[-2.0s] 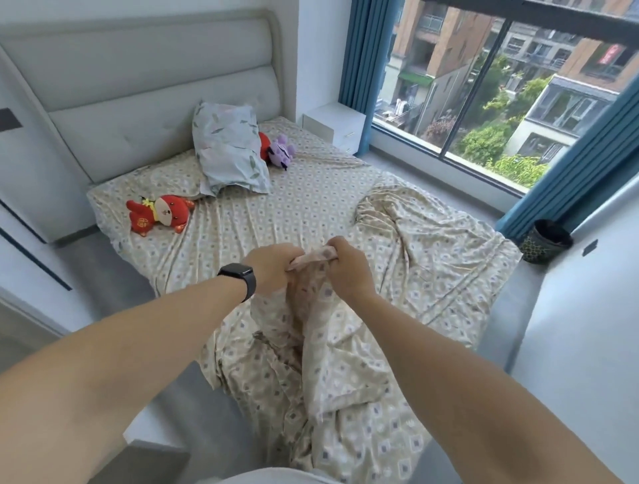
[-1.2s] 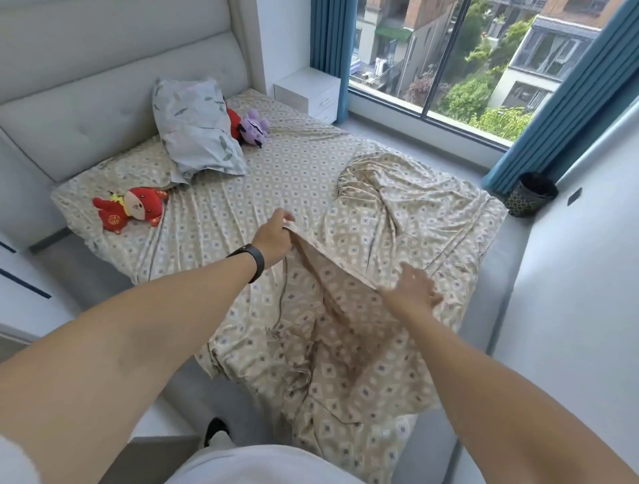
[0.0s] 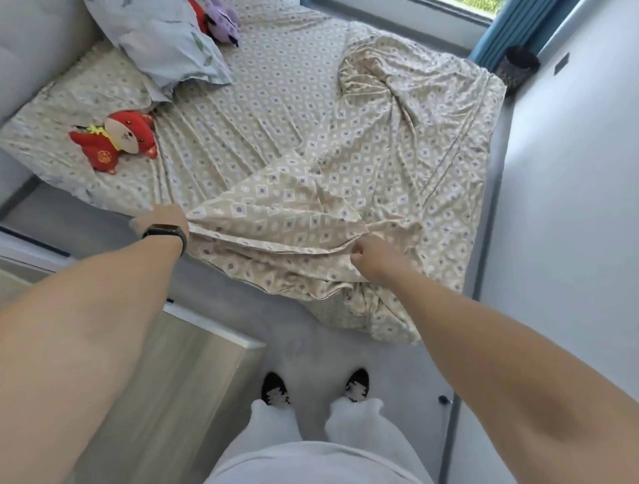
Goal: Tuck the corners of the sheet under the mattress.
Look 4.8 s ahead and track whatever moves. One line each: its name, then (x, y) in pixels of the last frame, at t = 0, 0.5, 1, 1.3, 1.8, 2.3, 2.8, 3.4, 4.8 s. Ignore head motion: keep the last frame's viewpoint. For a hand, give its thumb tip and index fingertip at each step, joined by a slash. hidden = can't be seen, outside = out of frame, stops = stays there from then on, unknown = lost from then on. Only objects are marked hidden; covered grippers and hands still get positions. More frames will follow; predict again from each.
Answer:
beige diamond-patterned sheet: (369, 190) (387, 206) (389, 242) (378, 259) (383, 269) (382, 276) (381, 276) (368, 277) (355, 273)
left hand: (166, 223)/(169, 230) (325, 303)/(323, 300) (375, 312)/(379, 296) (380, 297)/(373, 275) (364, 316)/(373, 295) (365, 305)/(373, 296) (371, 338)/(374, 334) (329, 306)/(327, 291) (304, 283)/(305, 280)
right hand: (354, 253)/(353, 250) (417, 324)/(413, 321) (393, 325)/(400, 302) (393, 305)/(393, 298) (426, 310)/(423, 317) (380, 323)/(386, 313) (384, 338)/(383, 338) (358, 314)/(357, 302) (344, 299)/(344, 300)

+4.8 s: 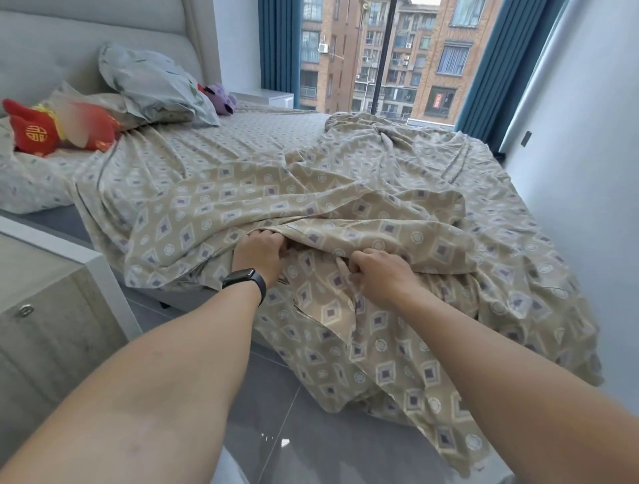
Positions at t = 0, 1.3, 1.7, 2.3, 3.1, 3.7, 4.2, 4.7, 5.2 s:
beige diamond-patterned sheet: (369, 210) (373, 221) (366, 220) (363, 213) (361, 219) (364, 217) (366, 226) (358, 222) (354, 232)
left hand: (279, 251)/(281, 249) (290, 238)/(289, 245) (288, 249)/(297, 249) (287, 291)/(290, 281) (323, 281)/(326, 271) (316, 289)/(324, 284) (315, 287)/(329, 273) (282, 276)/(289, 258) (249, 276)/(240, 246)
right hand: (354, 272)/(355, 274) (387, 273)/(377, 281) (372, 257)/(372, 268) (334, 263)/(327, 247) (407, 260)/(439, 260) (460, 231)/(435, 236) (543, 264)/(543, 255) (372, 261)/(372, 242) (334, 281)/(336, 283)

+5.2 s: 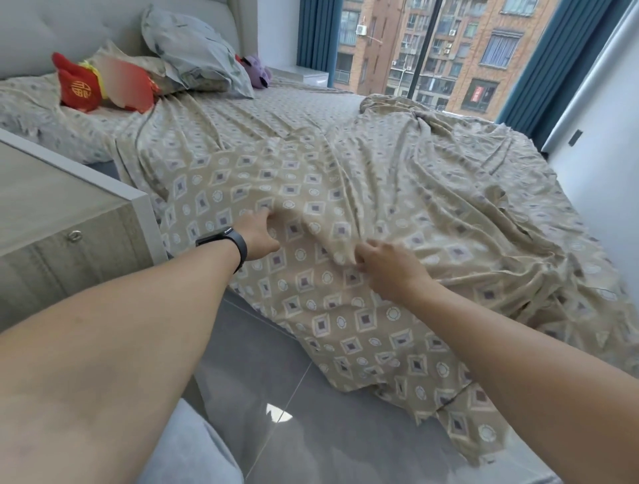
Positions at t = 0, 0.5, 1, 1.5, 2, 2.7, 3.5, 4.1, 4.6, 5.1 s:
beige diamond-patterned sheet: (389, 210) (395, 193) (381, 178) (370, 157) (353, 141) (350, 147) (362, 151) (378, 150) (416, 149) (431, 150)
left hand: (277, 244)/(270, 214) (306, 193)/(307, 192) (324, 172)/(312, 161) (319, 155)/(295, 141) (308, 150)/(288, 141) (305, 160)/(286, 148) (232, 141)/(231, 150) (320, 164)/(312, 152) (476, 164)/(450, 168) (484, 177)/(478, 169)
right hand: (363, 257)/(365, 260) (359, 210)/(357, 213) (342, 196)/(339, 183) (319, 158)/(316, 149) (302, 139)/(298, 133) (302, 143)/(293, 137) (292, 115)/(298, 122) (360, 141)/(350, 141) (447, 156)/(458, 148) (482, 159)/(484, 170)

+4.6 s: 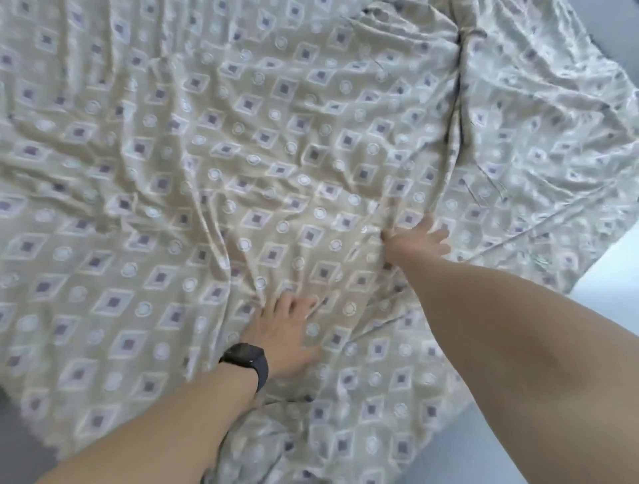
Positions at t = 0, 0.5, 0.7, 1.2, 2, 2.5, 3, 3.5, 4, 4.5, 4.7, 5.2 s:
beige diamond-patterned sheet: (324, 215) (364, 215) (377, 215) (389, 216) (384, 190) (395, 174) (403, 154) (408, 115) (424, 125) (428, 112) (432, 116) (439, 91)
left hand: (325, 340)/(316, 300) (356, 337)/(382, 305) (387, 306)/(380, 294) (498, 342)/(483, 342) (388, 269)/(379, 200) (388, 251)/(372, 176) (387, 117)/(332, 54) (381, 114)/(323, 59) (386, 120)/(333, 61) (389, 112)/(330, 59) (392, 114)/(328, 62) (500, 54)/(447, 80)
right hand: (387, 234)/(429, 219) (457, 252)/(462, 255) unknown

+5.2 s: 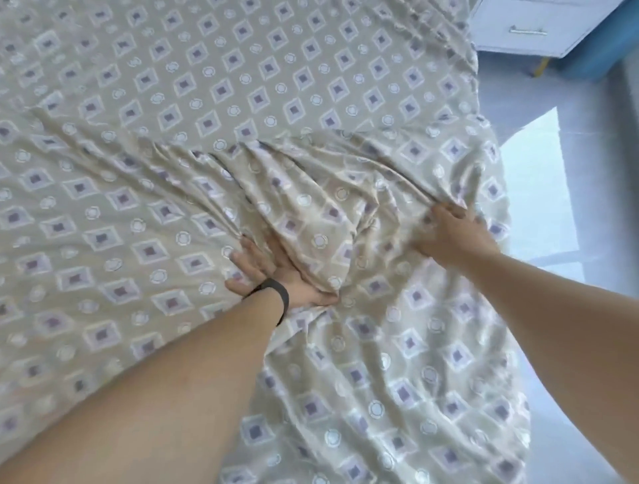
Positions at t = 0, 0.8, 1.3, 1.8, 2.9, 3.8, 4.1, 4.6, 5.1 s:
beige diamond-patterned sheet: (210, 289) (203, 333) (227, 345) (272, 372) (384, 323) (418, 340) (403, 370) (325, 457) outside
left hand: (341, 299)/(303, 276) (351, 299)/(273, 238) (408, 327)/(368, 291) (463, 330)/(454, 318) (500, 246)/(473, 234) (522, 256)/(526, 257) (512, 311)/(524, 313) outside outside
right hand: (418, 240)/(433, 217) (400, 266)/(429, 213) (442, 225)/(435, 221) (494, 205)/(501, 208) (491, 168)/(481, 155) (519, 179)/(502, 165) (526, 246)/(500, 232) (510, 482)/(464, 461) outside

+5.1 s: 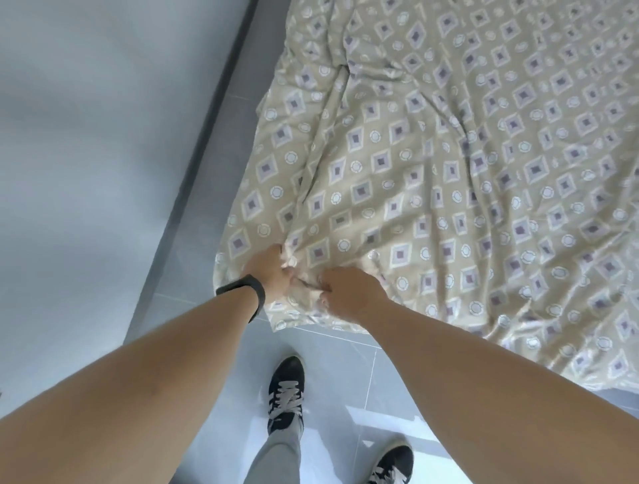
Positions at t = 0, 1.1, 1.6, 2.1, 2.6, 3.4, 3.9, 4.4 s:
beige diamond-patterned sheet: (429, 150) (434, 172) (433, 175) (494, 185) (562, 195) (604, 208) outside outside
left hand: (291, 264)/(282, 255) (233, 261)/(232, 256) (305, 278)/(306, 240) (487, 339)/(493, 307) (583, 357)/(580, 337) outside/(621, 337) outside outside
right hand: (328, 292)/(329, 294) (344, 298)/(332, 285) (448, 311)/(446, 301) (621, 357)/(638, 340) outside (618, 364)/(604, 367) outside/(628, 380) outside

